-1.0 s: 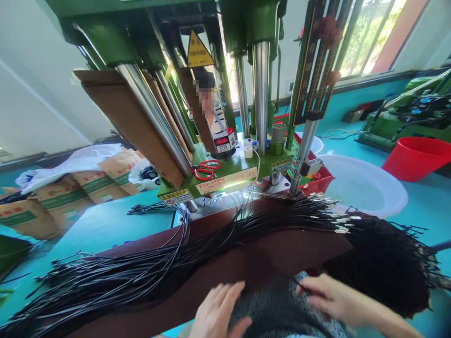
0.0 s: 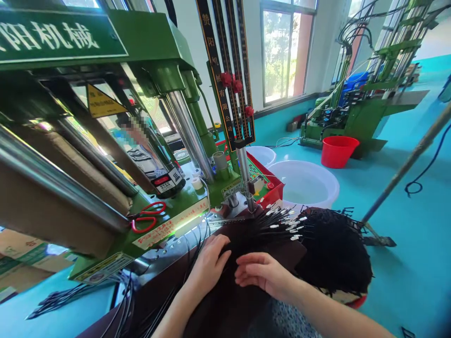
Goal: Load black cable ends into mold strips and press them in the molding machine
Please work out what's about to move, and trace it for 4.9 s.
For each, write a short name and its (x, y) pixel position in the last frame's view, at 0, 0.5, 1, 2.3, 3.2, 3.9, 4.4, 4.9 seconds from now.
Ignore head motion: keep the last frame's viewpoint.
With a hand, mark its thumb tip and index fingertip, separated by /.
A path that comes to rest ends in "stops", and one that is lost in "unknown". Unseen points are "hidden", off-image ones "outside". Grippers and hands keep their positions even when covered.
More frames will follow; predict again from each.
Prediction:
metal mold strip: (228, 221) (228, 221) (228, 221) (228, 221) (228, 221) (238, 233) (245, 240) (250, 237)
bunch of black cables with metal plugs: (236, 239) (251, 233) (248, 223) (272, 251) (262, 273) (230, 269) (245, 263) (238, 263)
left hand: (228, 250)/(231, 247) (243, 250)/(241, 259) (245, 229)/(245, 235) (278, 271)/(283, 268) (263, 256)/(271, 265) (240, 256)/(239, 266) (259, 258)/(254, 268) (246, 252)/(245, 260)
right hand: (246, 269)/(238, 263) (255, 215)/(245, 212) (253, 216)/(256, 217) (261, 249)/(250, 261) (239, 252)/(226, 261) (255, 245)/(246, 239) (256, 248)/(249, 239) (259, 244)/(254, 234)

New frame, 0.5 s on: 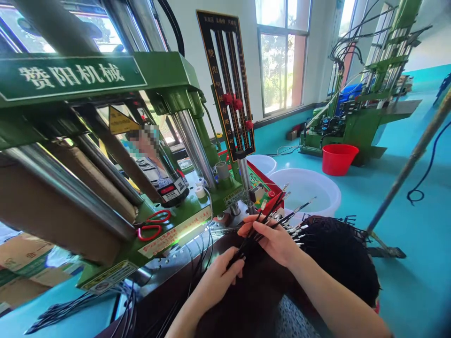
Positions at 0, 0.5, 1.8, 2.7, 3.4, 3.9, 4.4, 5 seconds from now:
metal mold strip: (229, 229) (229, 229) (229, 229) (229, 229) (239, 242) (246, 249) (251, 246) (239, 249)
bunch of black cables with metal plugs: (252, 240) (249, 231) (272, 258) (263, 282) (232, 278) (247, 272) (240, 272) (240, 272)
left hand: (244, 258)/(243, 267) (246, 237)/(246, 243) (278, 277)/(284, 275) (265, 265)/(272, 275) (241, 264)/(240, 275) (260, 267)/(255, 277) (247, 260)/(247, 269) (250, 264)/(247, 272)
right hand: (255, 222)/(246, 219) (253, 224)/(256, 225) (261, 255)/(251, 268) (241, 260)/(228, 270) (256, 253)/(247, 248) (257, 256)/(251, 248) (260, 253)/(256, 243) (255, 263)/(249, 253)

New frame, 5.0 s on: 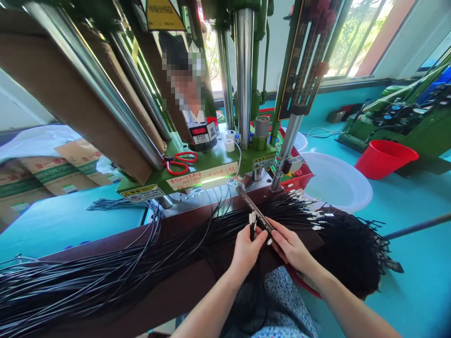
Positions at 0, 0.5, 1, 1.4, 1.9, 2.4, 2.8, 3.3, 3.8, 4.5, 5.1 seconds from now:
metal mold strip: (256, 212) (260, 214) (259, 216) (254, 217) (251, 219) (248, 221) (246, 221) (243, 224) (235, 226) (251, 215) (216, 211)
bunch of black cables with metal plugs: (254, 232) (250, 234) (244, 242) (243, 240) (243, 243) (237, 248) (235, 244) (229, 252) (223, 251) (242, 242) (217, 228)
left hand: (265, 229)/(260, 234) (261, 224)/(257, 231) (240, 216)/(244, 217) (253, 225)/(251, 231) (251, 227)/(250, 233) (235, 217)/(241, 222) (245, 222)/(244, 232) (233, 219)/(239, 233) (237, 224)/(232, 245) (229, 238)/(228, 228) (199, 216)/(200, 221)
right hand: (271, 231)/(264, 219) (274, 230)/(266, 219) (274, 230)/(267, 219) (272, 230)/(265, 221) (272, 233)/(264, 222) (271, 234)/(263, 223) (271, 234)/(263, 223) (273, 235)/(263, 224) (270, 239)/(259, 228) (283, 217)/(277, 211) (246, 200)/(236, 202)

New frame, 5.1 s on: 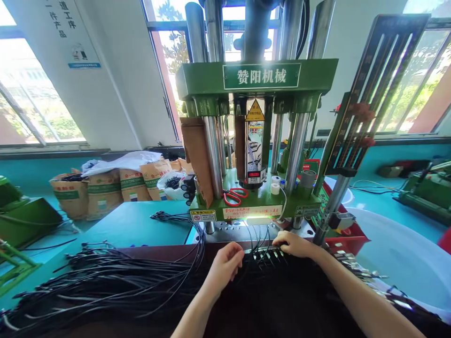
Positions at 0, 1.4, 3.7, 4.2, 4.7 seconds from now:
left hand: (244, 251)/(243, 256) (264, 228)/(265, 226) (269, 227)/(269, 222) (265, 229)/(263, 225) (260, 233)/(264, 228)
right hand: (284, 248)/(273, 247) (286, 238)/(279, 239) unknown

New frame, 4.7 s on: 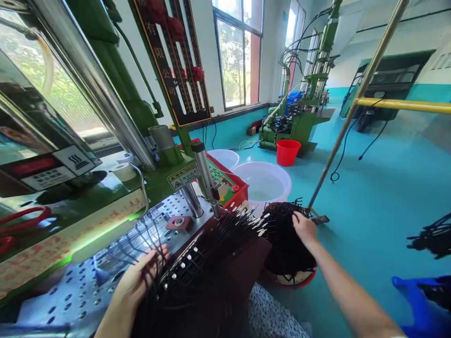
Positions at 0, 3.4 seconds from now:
metal mold strip: (179, 264) (169, 270)
bunch of black cables with metal plugs: (149, 258) outside
left hand: (160, 254)/(162, 244) outside
right hand: (295, 212)/(295, 210) (203, 235)/(195, 241)

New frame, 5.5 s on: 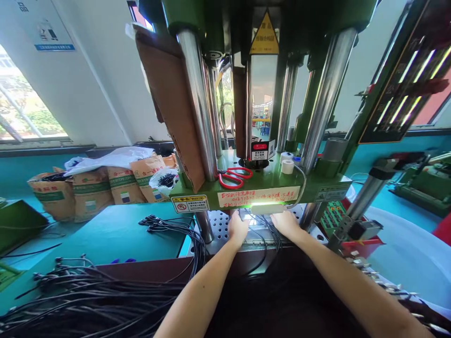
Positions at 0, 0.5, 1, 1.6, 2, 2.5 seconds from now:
left hand: (246, 221)/(241, 211) (241, 215)/(241, 213) (247, 215)/(245, 211) (250, 211)/(249, 212) (252, 213)/(253, 213) (253, 211)/(253, 211)

